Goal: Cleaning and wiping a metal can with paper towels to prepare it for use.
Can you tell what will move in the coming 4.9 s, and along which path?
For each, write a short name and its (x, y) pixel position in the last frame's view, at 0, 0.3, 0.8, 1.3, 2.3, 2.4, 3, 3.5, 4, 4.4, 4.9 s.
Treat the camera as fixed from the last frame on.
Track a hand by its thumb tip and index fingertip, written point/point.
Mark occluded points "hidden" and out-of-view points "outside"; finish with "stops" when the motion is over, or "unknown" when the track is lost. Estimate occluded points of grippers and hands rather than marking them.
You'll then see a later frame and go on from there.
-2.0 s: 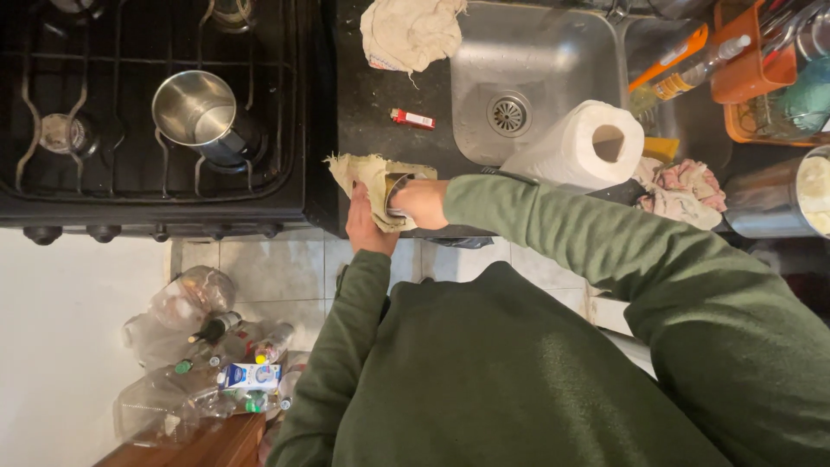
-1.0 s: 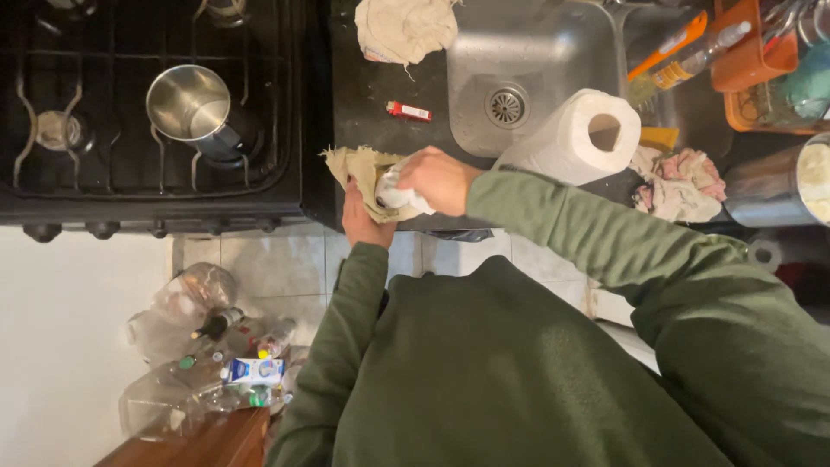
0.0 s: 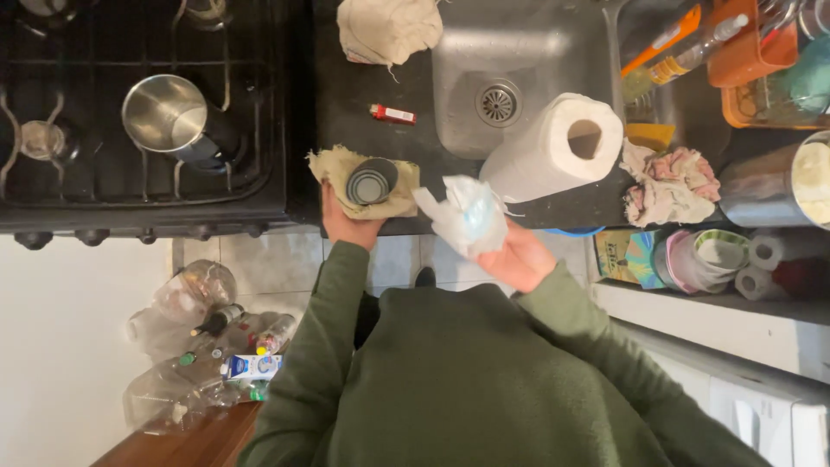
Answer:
gold metal can: (371, 182) (413, 165) (413, 165) (413, 165) (413, 165) (413, 165) (413, 165) (413, 165) (413, 165) (413, 165) (421, 181)
frayed yellowish cloth: (342, 175) (357, 173) (408, 168) (408, 168) (408, 168) (408, 168) (408, 168) (408, 168) (408, 168) (408, 168) (393, 181)
paper towel roll: (555, 148) (555, 148) (555, 148) (555, 148) (630, 161) (634, 164) (739, 172) (661, 157) (678, 170) stops
crumpled stained paper towel: (466, 215) (485, 275) hidden hidden hidden hidden hidden hidden hidden hidden hidden
white paper towel sheet: hidden hidden hidden hidden (556, 183) (550, 189) (555, 194) (596, 212) (577, 228) (535, 241) (538, 246)
left hand: (392, 208)/(344, 170) (398, 209)/(356, 170) (408, 278)/(384, 236) (575, 149)/(627, 111) (520, 165)/(546, 151) (506, 181)/(532, 167) (524, 189)/(507, 195) (571, 250)/(554, 207) (564, 254)/(571, 199) (530, 252)/(526, 215) (439, 214)/(371, 168)
right hand: (496, 225)/(467, 200) (508, 282)/(485, 257) (498, 226)/(492, 223) (604, 232)/(625, 212) (715, 142)/(691, 150) (717, 159)/(698, 155) (822, 201)/(827, 170) (698, 188)/(721, 151) (578, 250)/(569, 246) (536, 270)/(540, 237) (555, 252)/(551, 227)

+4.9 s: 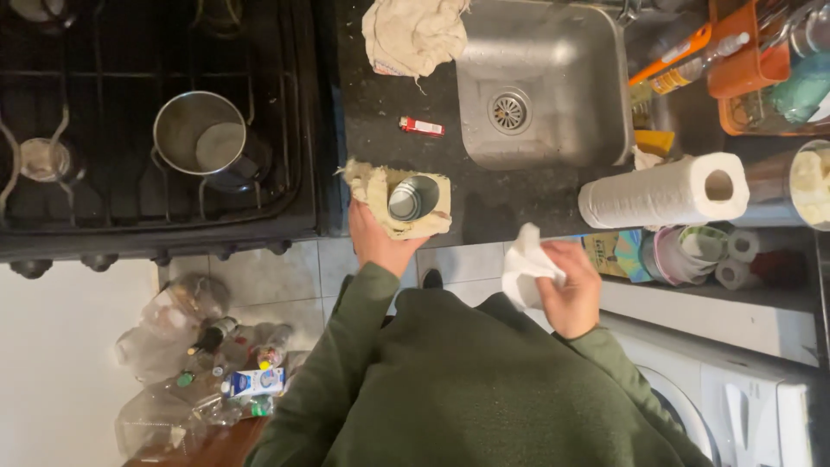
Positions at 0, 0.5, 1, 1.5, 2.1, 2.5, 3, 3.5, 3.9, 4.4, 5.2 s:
gold metal can: (414, 198) (432, 213) (429, 205) (475, 212) (536, 292) (517, 235) hidden hidden hidden (514, 270) (558, 309)
frayed yellowish cloth: (385, 201) (413, 195) (404, 193) (447, 192) (519, 280) (509, 241) (494, 236) (481, 233) (473, 230) (504, 269) (545, 317)
white paper towel sheet: (528, 267) (476, 297) (493, 280) (492, 298) (516, 373) (512, 437) (492, 442) (492, 438) (493, 440) (536, 423) (589, 310)
left hand: (430, 231)/(363, 182) (428, 224)/(409, 183) (425, 223)/(402, 179) (442, 191)/(444, 153) (494, 291)/(508, 247) (493, 260)/(486, 221) (492, 238)/(485, 212) (480, 221)/(471, 202) (469, 208)/(463, 195) (507, 286)/(489, 256) (534, 300)/(531, 253)
right hand: (545, 274)/(542, 249) (501, 312)/(481, 297) (508, 283)/(498, 261) (508, 303)/(498, 283) (528, 382)/(522, 362) (520, 440)/(518, 427) (499, 445)/(497, 438) (499, 442)/(497, 431) (502, 449)/(497, 434) (543, 436)/(541, 416) (589, 365)/(575, 325)

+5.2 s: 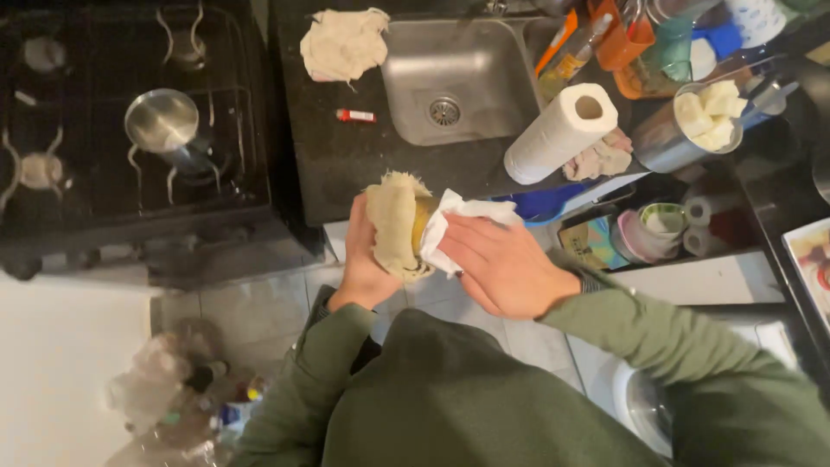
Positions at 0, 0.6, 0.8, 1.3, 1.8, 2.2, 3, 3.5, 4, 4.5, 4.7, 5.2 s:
gold metal can: (418, 227) (367, 173) (365, 161) (375, 147) (373, 145) (385, 122) (377, 130) (379, 132) (381, 135) (355, 119) (361, 118) (381, 139)
frayed yellowish cloth: (393, 224) (348, 158) (345, 148) (357, 137) (354, 176) (346, 114) (343, 136) (345, 121) (339, 105) (319, 126) (339, 150) (377, 180)
white paper towel sheet: (450, 227) (383, 185) (384, 175) (397, 164) (382, 157) (388, 147) (384, 162) (380, 161) (385, 155) (430, 118) (454, 112) (474, 107)
left hand: (421, 243)/(400, 197) (363, 208)/(354, 124) (366, 193)/(357, 111) (367, 178)/(360, 99) (349, 91)/(385, 98) (358, 100)/(367, 86) (344, 82)/(361, 81) (344, 95)/(354, 82) (351, 109)/(357, 88) (307, 97)/(328, 79) (310, 93)/(338, 78) (337, 108)/(365, 100)
right hand: (468, 280)/(438, 240) (407, 231)/(368, 175) (404, 190)/(388, 169) (415, 172)/(417, 169) (407, 169)/(386, 147) (396, 181)/(390, 157) (391, 154)/(359, 129) (385, 173)/(370, 167) (380, 182)/(358, 161) (441, 132)/(422, 101) (470, 127)/(453, 98) (495, 118)/(474, 78)

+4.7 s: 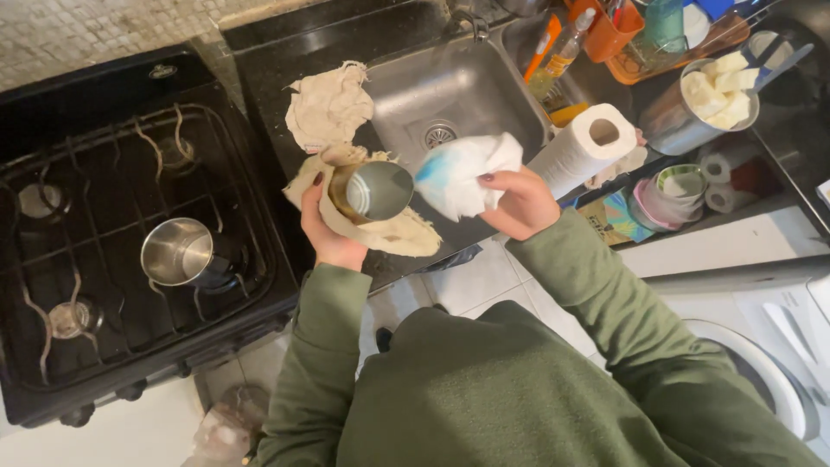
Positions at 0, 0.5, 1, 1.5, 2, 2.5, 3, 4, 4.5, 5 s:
gold metal can: (371, 191) (395, 206) (394, 253) (344, 243) (374, 248) (417, 242) (409, 231) stops
frayed yellowish cloth: (357, 226) (401, 246) (383, 207) (352, 280) (388, 279) (387, 225) (390, 232) stops
paper towel roll: (580, 150) (580, 150) (580, 150) (580, 150) (580, 150) (580, 150) (580, 150) (566, 182) (533, 184) (516, 203)
white paper towel sheet: (467, 174) (486, 164) (524, 218) (485, 288) hidden hidden hidden hidden hidden hidden
white paper towel sheet: hidden hidden hidden hidden hidden hidden hidden hidden (579, 130) (645, 172)
left hand: (318, 182)/(340, 158) (347, 188)/(371, 174) (329, 209)/(352, 191) (302, 217)/(326, 203) (353, 242)/(356, 230) (382, 237)/(378, 221) (333, 252)/(328, 220) (564, 209)/(540, 163) (523, 200)/(514, 164) (512, 191)/(520, 172)
right hand: (488, 186)/(463, 160) (511, 171)/(479, 136) (550, 207)/(521, 186) (502, 289)/(489, 278) (424, 313)/(426, 265) (422, 267)/(429, 233) (473, 270)/(472, 225) (590, 163)/(556, 155) (574, 153)/(567, 136) (721, 127)/(709, 122)

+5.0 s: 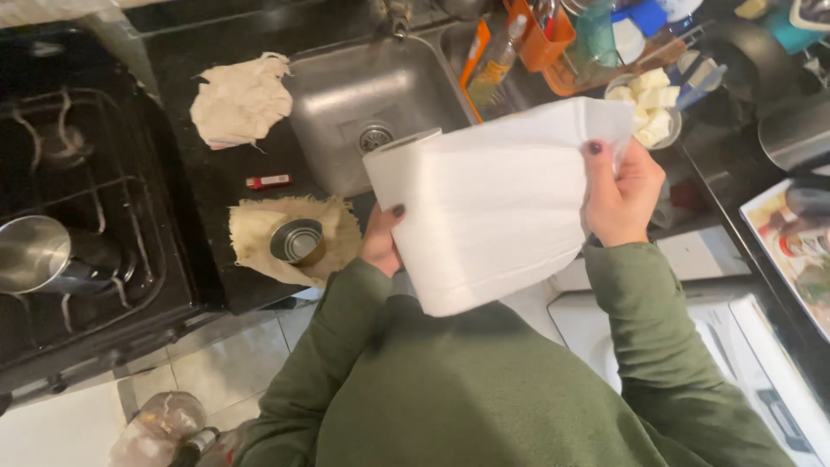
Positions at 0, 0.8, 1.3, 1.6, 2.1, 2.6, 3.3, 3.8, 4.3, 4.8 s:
gold metal can: (298, 241) (298, 241) (298, 241) (298, 241) (298, 241) (298, 241) (283, 258) (309, 245) (134, 258) (137, 273)
paper towel roll: (418, 221) (450, 170) stops
white paper towel sheet: (525, 195) (542, 286) (395, 311) (384, 273) (366, 241) (376, 266) (316, 332) (288, 349) (257, 379) (231, 386)
left hand: (404, 210)/(417, 188) (513, 301)/(455, 219) (393, 322)/(396, 305) (275, 304)/(259, 291) (303, 296)/(281, 290) (286, 308)/(240, 256) (292, 355)/(298, 324) (269, 377)/(270, 344) (244, 416)/(243, 382) (219, 424)/(216, 394)
right hand: (593, 150)/(584, 143) (566, 266)/(560, 260) (401, 324)/(380, 296) (413, 255)/(396, 243) (377, 251)/(364, 233) (393, 243)/(385, 236) (284, 283)/(249, 228) (298, 269)/(277, 236) (103, 289)/(71, 245) (91, 277)/(57, 217)

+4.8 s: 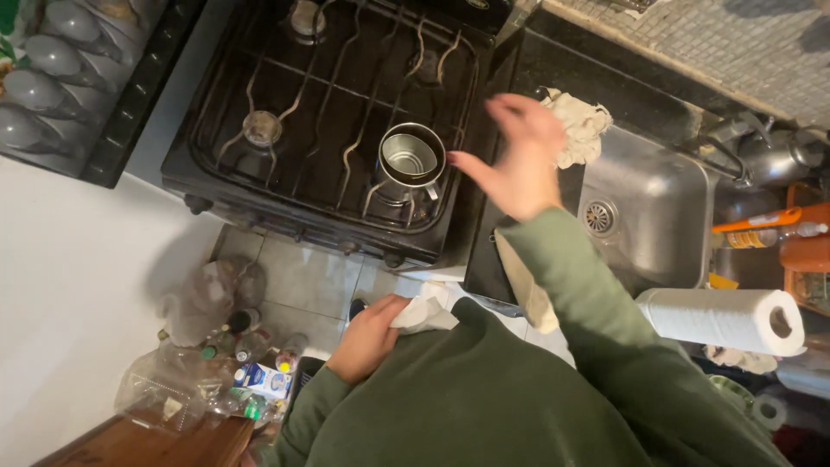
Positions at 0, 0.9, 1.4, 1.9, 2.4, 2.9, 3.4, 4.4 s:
white paper towel sheet: (427, 310) (424, 299) stops
left hand: (395, 327)/(412, 305) (397, 306)/(415, 288) stops
right hand: (456, 162)/(491, 105) (579, 287)/(593, 269) (578, 289)/(590, 273) stops

